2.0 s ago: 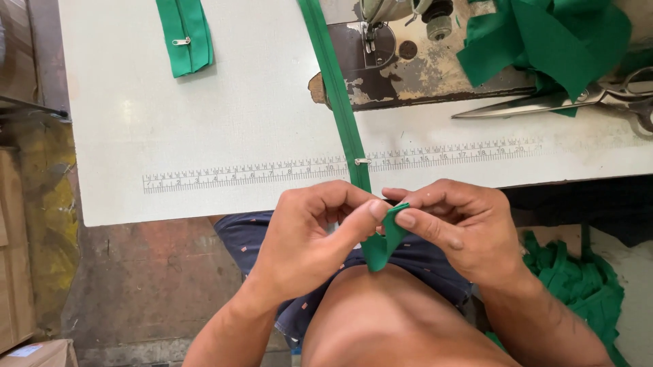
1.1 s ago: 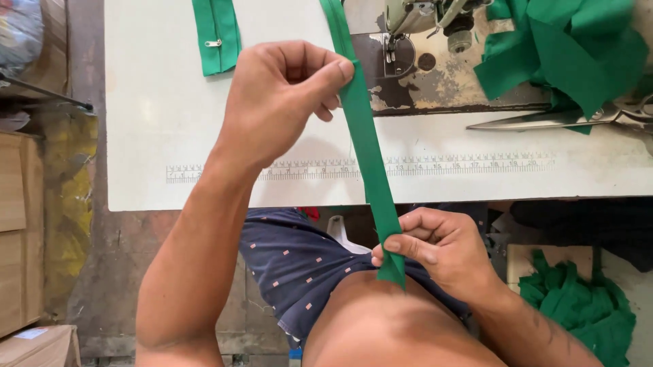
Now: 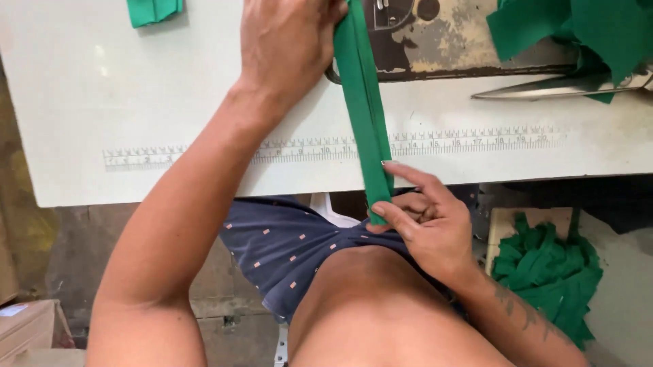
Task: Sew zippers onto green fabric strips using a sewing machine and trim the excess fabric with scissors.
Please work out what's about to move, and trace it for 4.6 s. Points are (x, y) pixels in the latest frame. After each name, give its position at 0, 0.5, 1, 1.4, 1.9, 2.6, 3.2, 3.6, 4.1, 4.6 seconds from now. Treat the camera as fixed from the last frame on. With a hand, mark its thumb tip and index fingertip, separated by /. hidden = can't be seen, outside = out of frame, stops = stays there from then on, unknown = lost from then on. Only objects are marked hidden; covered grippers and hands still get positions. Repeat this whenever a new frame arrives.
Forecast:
green zipper with metal slider: (374, 92) (375, 74) (373, 59) (379, 70) (382, 67) (379, 55) (374, 27) (377, 33) (393, 31) (394, 17)
green fabric strip: (361, 117) (358, 113) (361, 110) (363, 124) (367, 125) (370, 129) (365, 103) (368, 106) (367, 104) (368, 99)
right hand: (376, 207)/(390, 164) (374, 208)/(397, 169) (380, 206)/(380, 186) (377, 222)/(375, 198) (382, 228)/(378, 210) (392, 230)/(387, 219) (368, 134)/(362, 55) (367, 130)/(360, 53) (366, 118)/(378, 37) (364, 120)/(381, 39)

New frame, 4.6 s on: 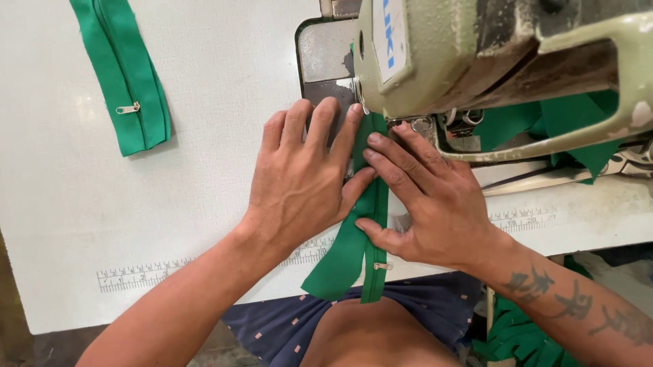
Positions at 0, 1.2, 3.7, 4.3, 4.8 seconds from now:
green fabric strip: (359, 209) (359, 214) (363, 209) (365, 217) (356, 226)
left hand: (376, 165)/(355, 108) (373, 165)/(362, 148) (377, 165)/(369, 136) (380, 177)/(369, 142) (368, 191)/(359, 142)
right hand: (356, 220)/(366, 152) (455, 102)/(387, 102) unknown

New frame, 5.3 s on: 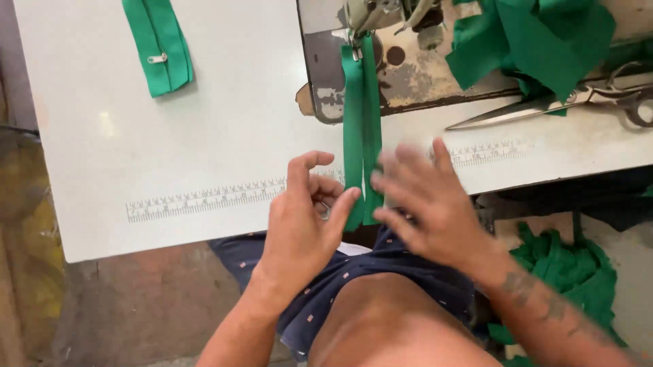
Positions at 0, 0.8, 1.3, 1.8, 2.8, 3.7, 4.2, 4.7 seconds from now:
green zipper with metal slider: (372, 112) (377, 104) (377, 102) (375, 105) (374, 96) (368, 60) (372, 64) (374, 63)
green fabric strip: (353, 138) (364, 137) (366, 139) (362, 137) (364, 134) (357, 82) (358, 75) (361, 74)
left hand: (353, 192)/(330, 166) (341, 124)/(340, 109) (361, 131)/(360, 103) (365, 139)/(360, 106) (372, 150)/(357, 100) (365, 102)/(351, 47) (341, 145)/(389, 138) (356, 137)/(376, 146)
right hand: (387, 197)/(387, 161) (376, 218)/(369, 229) (369, 229)/(363, 245) (366, 230)/(363, 251) (366, 162)/(364, 122) (371, 122)/(360, 85) (418, 142)/(423, 122) (382, 133)/(371, 113)

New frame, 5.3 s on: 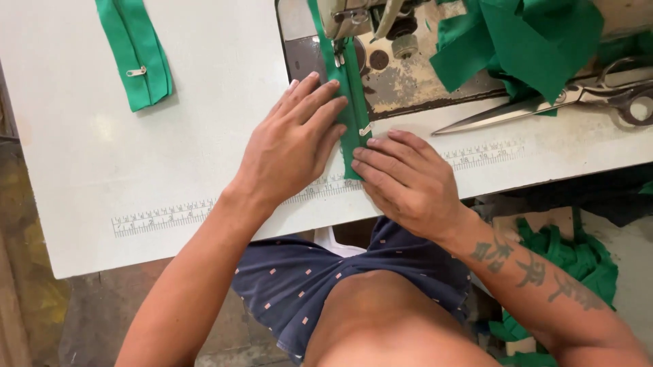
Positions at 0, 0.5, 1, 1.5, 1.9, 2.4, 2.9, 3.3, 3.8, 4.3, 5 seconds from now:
green zipper with metal slider: (353, 76) (353, 70) (350, 71) (350, 61) (347, 54) (347, 59) (349, 58) (347, 58) (345, 51) (339, 43) (329, 13)
green fabric strip: (340, 87) (342, 85) (337, 84) (338, 75) (334, 62) (330, 66) (333, 67) (333, 67) (329, 52) (326, 41) (325, 26)
left hand: (342, 127)/(344, 102) (352, 129)/(349, 104) (356, 146)/(345, 103) (354, 146)/(346, 98) (348, 121)/(341, 73) (342, 136)/(342, 109) (340, 135)/(342, 108) (343, 150)/(341, 135) (346, 153)/(343, 119) (315, 60)/(325, 39) (338, 16)/outside
right hand: (360, 174)/(353, 164) (356, 180)/(355, 171) (357, 182)/(354, 174) (355, 177)/(353, 166) (350, 151)/(350, 144) (350, 165)/(346, 152) (352, 173)/(350, 148) (354, 180)/(349, 150) (355, 162)/(348, 131) (355, 145)/(346, 122) (352, 126)/(342, 101)

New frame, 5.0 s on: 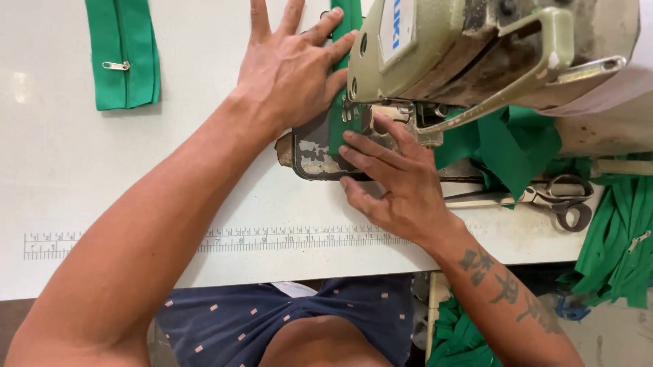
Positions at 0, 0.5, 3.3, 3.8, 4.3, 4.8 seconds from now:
green zipper with metal slider: (345, 66) (343, 52) (218, 233) (224, 219) (223, 223) (316, 193)
green fabric strip: (338, 76) (342, 51) (222, 244) (197, 217) (200, 222) (316, 212)
large metal scissors: (527, 196) (527, 196) (479, 278) (353, 282) (360, 288) (479, 193)
left hand: (354, 72)/(358, 31) (346, 62)/(352, 7) (253, 229)/(261, 210) (242, 227)/(259, 207) (247, 228)/(260, 209) (348, 306)/(335, 280)
right hand: (346, 179)/(343, 155) (342, 190)/(352, 140) (508, 340)/(505, 281) (377, 354)/(376, 290) (382, 343)/(377, 291) (513, 240)/(474, 213)

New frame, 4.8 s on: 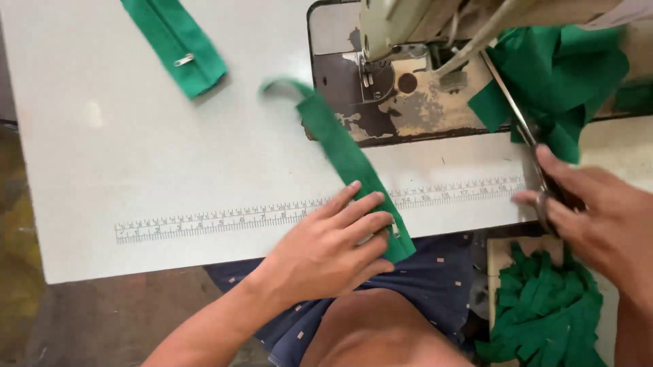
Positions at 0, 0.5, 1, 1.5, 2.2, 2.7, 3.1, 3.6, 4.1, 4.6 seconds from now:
green zipper with metal slider: (349, 161) (352, 151) (372, 168) (382, 161) stops
green fabric strip: (346, 173) (362, 168) (395, 183) (406, 212) stops
large metal scissors: (531, 143) (517, 135) stops
green fabric strip: hidden hidden hidden (582, 172) (442, 315) (443, 263) (442, 265) (464, 253) (465, 280) (471, 275)
left hand: (392, 266)/(377, 243) (351, 136)/(337, 72) (359, 201)/(351, 122) (461, 262)/(459, 212) outside/(457, 263) (414, 268)/(422, 236) (422, 262)/(416, 205) (439, 247)/(420, 197) (467, 263)/(460, 270) (466, 259)/(458, 241)
right hand: (578, 190)/(526, 165) (355, 285)/(359, 216) (527, 81)/(560, 73) (600, 166)/(617, 136) (470, 302)/(456, 289) (456, 288)/(464, 216) (450, 241)/(455, 228) (446, 252)/(468, 240) (442, 250)/(450, 238) (461, 238)/(471, 223)

